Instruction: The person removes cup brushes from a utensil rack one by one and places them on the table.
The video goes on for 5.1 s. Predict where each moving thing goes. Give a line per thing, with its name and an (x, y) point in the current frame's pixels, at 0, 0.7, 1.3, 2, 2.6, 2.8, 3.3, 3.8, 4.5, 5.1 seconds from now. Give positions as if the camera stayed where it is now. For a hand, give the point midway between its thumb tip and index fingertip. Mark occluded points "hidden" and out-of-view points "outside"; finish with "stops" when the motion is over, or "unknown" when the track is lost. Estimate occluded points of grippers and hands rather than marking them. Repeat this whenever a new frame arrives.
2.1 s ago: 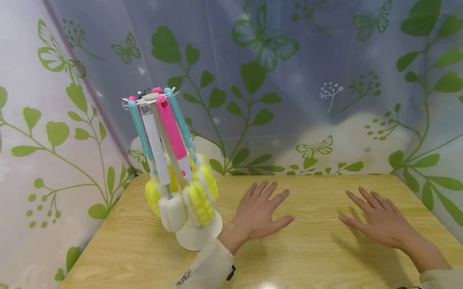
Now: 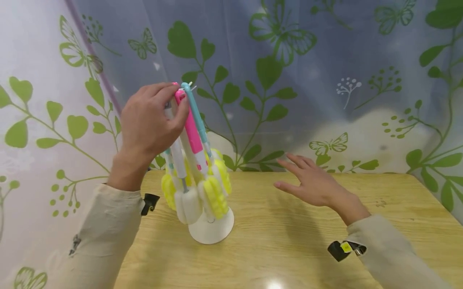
teal-handled yellow sponge brush: (208, 149) (208, 149) (208, 149) (208, 151) (219, 146) (225, 145) (240, 152) (256, 169) (259, 204) (257, 216)
left hand: (186, 96) (182, 98) (181, 104) (180, 106) (181, 105) (182, 105) (181, 105) (179, 101) (179, 101) (187, 98)
right hand: (276, 171) (248, 158) (210, 147) (205, 140) (216, 138) (223, 136) (238, 143) (254, 153) (256, 183) (256, 196)

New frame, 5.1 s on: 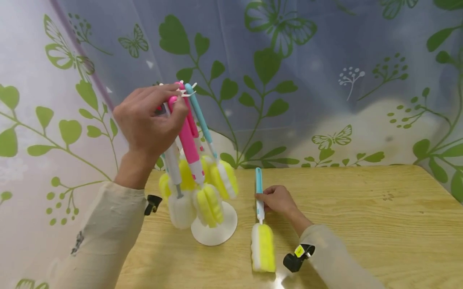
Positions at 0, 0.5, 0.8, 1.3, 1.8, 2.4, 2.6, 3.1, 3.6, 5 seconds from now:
teal-handled yellow sponge brush: (211, 143) (211, 143) (211, 143) (211, 143) (211, 143) (211, 143) (211, 143) (205, 148) (208, 148) (280, 185)
left hand: (180, 97) (176, 98) (176, 99) (174, 99) (175, 98) (189, 104) (187, 101) (185, 102) (186, 102) (182, 103)
right hand: (258, 194) (254, 201) (255, 202) (255, 202) (259, 195) (249, 161) (238, 149) (209, 141) (210, 140) (276, 163)

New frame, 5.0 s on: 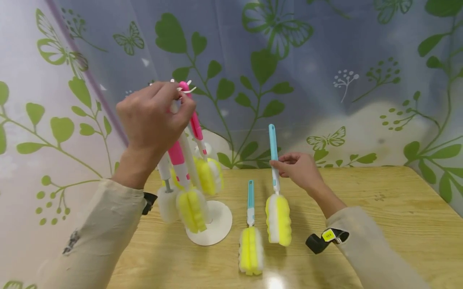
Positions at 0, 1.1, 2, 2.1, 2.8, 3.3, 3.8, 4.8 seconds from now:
teal-handled yellow sponge brush: (276, 185) (275, 221) stops
right hand: (272, 163) (270, 199) (269, 203) (269, 203) (275, 194) (259, 174) (230, 151) (208, 138)

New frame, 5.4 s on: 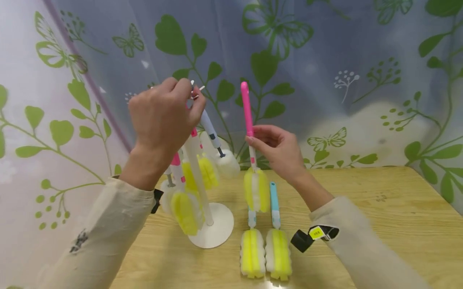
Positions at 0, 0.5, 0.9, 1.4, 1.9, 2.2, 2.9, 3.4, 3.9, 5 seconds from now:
pink-handled yellow sponge brush: (252, 149) (294, 167) (308, 194) (306, 217) (300, 225) (298, 224) (304, 228) stops
lavender-handled white sponge brush: (212, 132) (212, 132) (212, 132) (212, 132) (212, 132) (212, 132) (212, 132) (212, 132) (212, 132) (218, 148)
left hand: (189, 101) (182, 103) (185, 101) (185, 100) (183, 102) (183, 102) (182, 102) (184, 99) (180, 98) (181, 106)
right hand: (248, 137) (287, 150) (297, 170) (298, 191) (292, 203) (291, 203) (296, 188) (272, 163) (232, 146) (219, 144)

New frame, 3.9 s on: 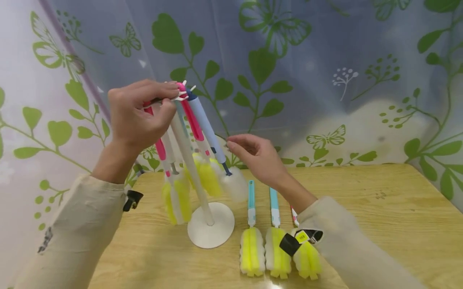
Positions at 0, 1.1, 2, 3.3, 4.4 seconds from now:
lavender-handled white sponge brush: (215, 147) (216, 147) (339, 180) (326, 222) (315, 189)
right hand: (230, 145) (218, 143) (330, 163) (314, 201) (319, 190)

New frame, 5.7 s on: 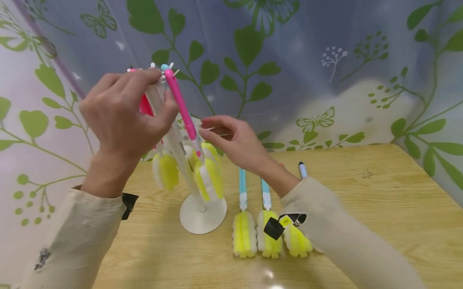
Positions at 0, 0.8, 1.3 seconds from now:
pink-handled yellow sponge brush: (193, 138) (207, 135) (251, 129)
right hand: (204, 132) (203, 131) (245, 122)

